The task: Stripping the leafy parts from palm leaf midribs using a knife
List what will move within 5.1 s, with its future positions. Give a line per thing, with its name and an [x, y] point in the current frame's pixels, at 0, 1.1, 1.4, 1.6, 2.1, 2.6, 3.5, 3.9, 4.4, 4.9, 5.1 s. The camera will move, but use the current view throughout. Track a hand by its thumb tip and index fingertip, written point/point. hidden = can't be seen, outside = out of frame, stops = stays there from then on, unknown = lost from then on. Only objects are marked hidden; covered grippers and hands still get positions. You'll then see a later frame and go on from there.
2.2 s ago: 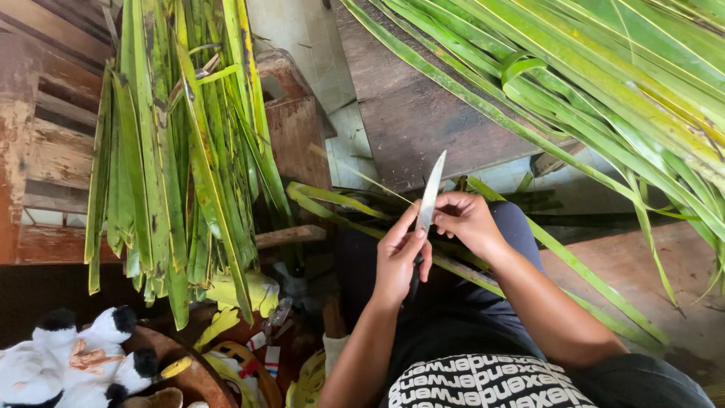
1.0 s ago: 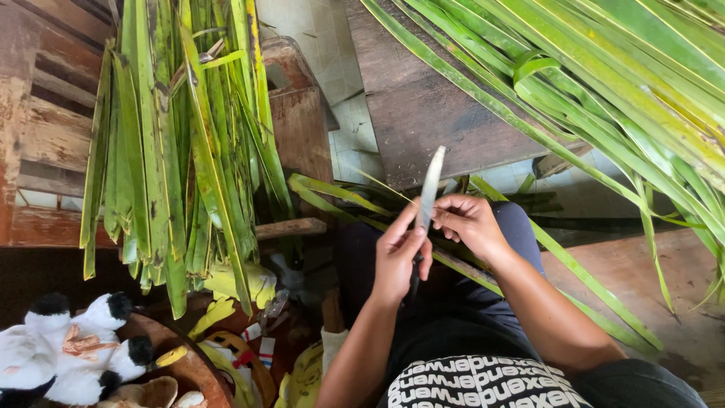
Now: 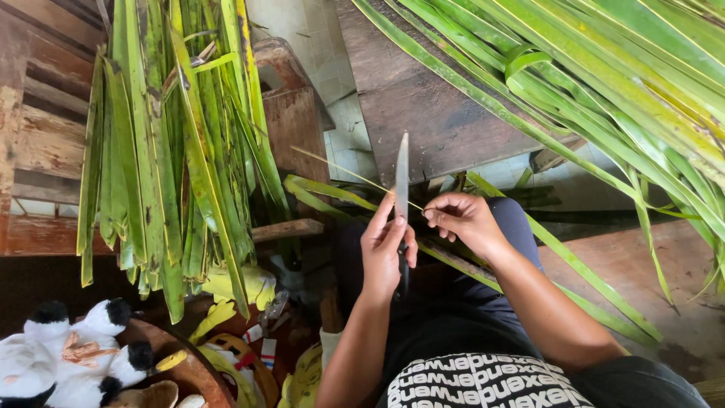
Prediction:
black-handled knife: [401, 210] [389, 206] [426, 216] [427, 220] [396, 208] [397, 210] [398, 210] [426, 220] [426, 220] stops
thin palm leaf midrib: [385, 189] [403, 193] [402, 190] [401, 190] [408, 206] [385, 191] [382, 188] [397, 189] [396, 195] [399, 191] [400, 190]
left hand: [401, 220]/[391, 190] [389, 215]/[380, 189] [423, 229]/[416, 194] [422, 232]/[421, 198] [392, 218]/[391, 192] [395, 220]/[390, 193] [396, 220]/[385, 190] [422, 234]/[416, 197] [423, 231]/[418, 194] [430, 231]/[422, 195] [431, 232]/[424, 196]

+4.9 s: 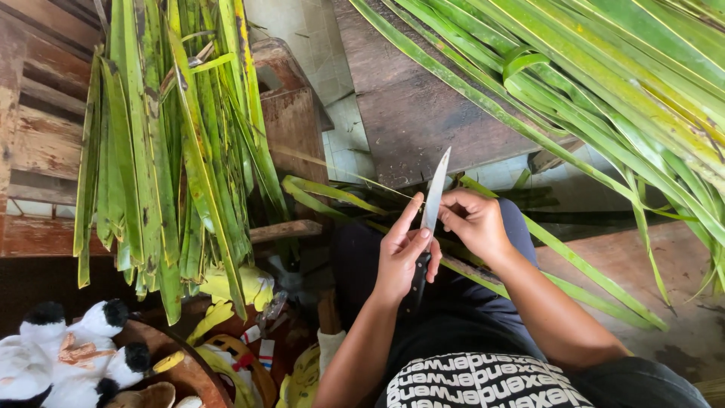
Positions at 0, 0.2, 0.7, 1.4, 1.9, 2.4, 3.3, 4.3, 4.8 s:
black-handled knife: [428, 222] [429, 222] [424, 223] [400, 218] [402, 216] [369, 218] [419, 223] [419, 221] [411, 217]
thin palm leaf midrib: [397, 192] [397, 191] [392, 191] [384, 192] [382, 187] [405, 196] [388, 194] stops
left hand: [428, 232]/[419, 195] [428, 233]/[421, 196] [423, 233]/[416, 198] [399, 223]/[392, 194] [402, 221]/[390, 192] [365, 221]/[334, 205] [418, 229]/[411, 198] [417, 227]/[411, 195] [411, 221]/[405, 192]

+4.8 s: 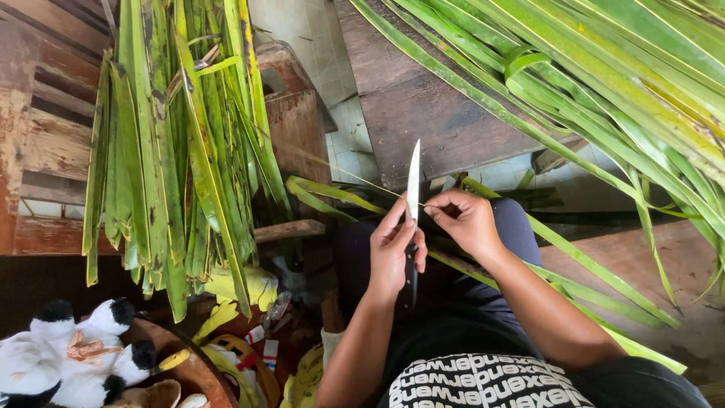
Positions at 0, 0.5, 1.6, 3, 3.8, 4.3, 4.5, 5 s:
left hand: [412, 221]/[406, 192] [418, 224]/[411, 195] [420, 225]/[414, 197] [420, 227]/[414, 196] [411, 223]/[401, 194] [405, 219]/[391, 191] [401, 220]/[386, 189] [418, 225]/[407, 193]

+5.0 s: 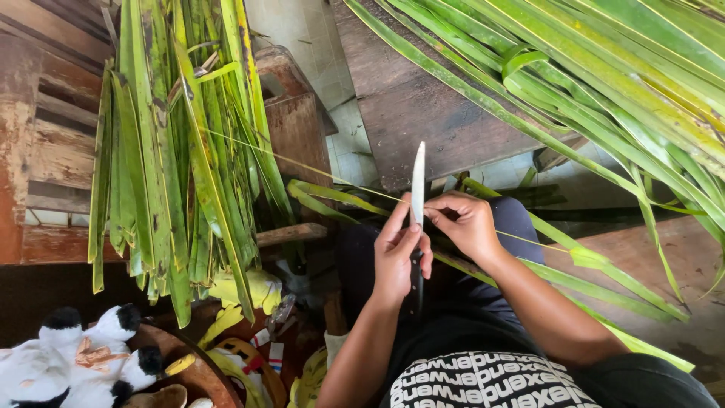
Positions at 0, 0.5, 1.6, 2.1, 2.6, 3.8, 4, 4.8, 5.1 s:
black-handled knife: [416, 221] [423, 224] [427, 224] [422, 222] [376, 211] [422, 225] [421, 222] [417, 220] [378, 211]
left hand: [417, 227]/[406, 194] [423, 231]/[414, 198] [427, 232]/[418, 198] [421, 229]/[414, 200] [375, 213]/[360, 189] [421, 232]/[414, 198] [419, 230]/[413, 197] [417, 225]/[411, 195] [378, 216]/[361, 191]

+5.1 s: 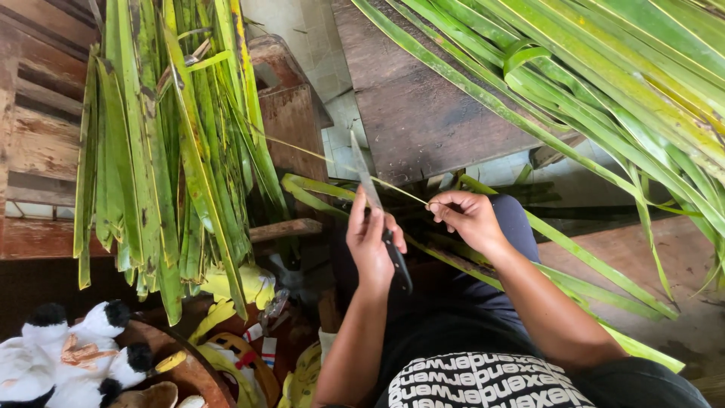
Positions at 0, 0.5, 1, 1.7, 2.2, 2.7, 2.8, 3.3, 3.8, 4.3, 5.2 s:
black-handled knife: [376, 207] [424, 223] [404, 213] [411, 218] [375, 210] [397, 214] [417, 219] [405, 215] [423, 223] [403, 215] [404, 217]
thin palm leaf midrib: [394, 188] [392, 186] [384, 185] [385, 188] [390, 197] [377, 188] [384, 189] [380, 192] [378, 191] stops
left hand: [377, 212]/[360, 186] [424, 231]/[414, 195] [403, 219]/[393, 189] [411, 222]/[403, 192] [374, 212]/[358, 189] [399, 216]/[386, 189] [416, 224]/[408, 193] [403, 220]/[396, 193] [423, 228]/[416, 198] [404, 217]/[397, 191] [404, 220]/[385, 190]

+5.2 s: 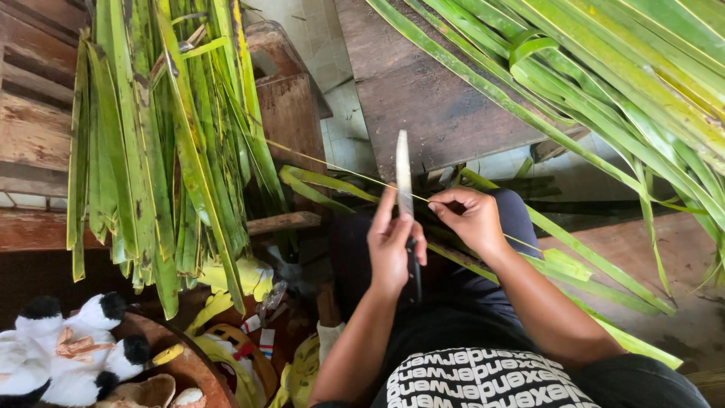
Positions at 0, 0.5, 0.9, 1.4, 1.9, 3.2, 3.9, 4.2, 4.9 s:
black-handled knife: [407, 212] [414, 215] [410, 211] [416, 215] [385, 205] [427, 220] [405, 213] [425, 220] [426, 219]
left hand: [407, 215]/[388, 185] [415, 217]/[408, 189] [411, 215]/[403, 186] [417, 218]/[409, 189] [382, 206]/[374, 184] [427, 226]/[419, 196] [406, 218]/[386, 188] [424, 226]/[417, 195] [425, 224]/[418, 196]

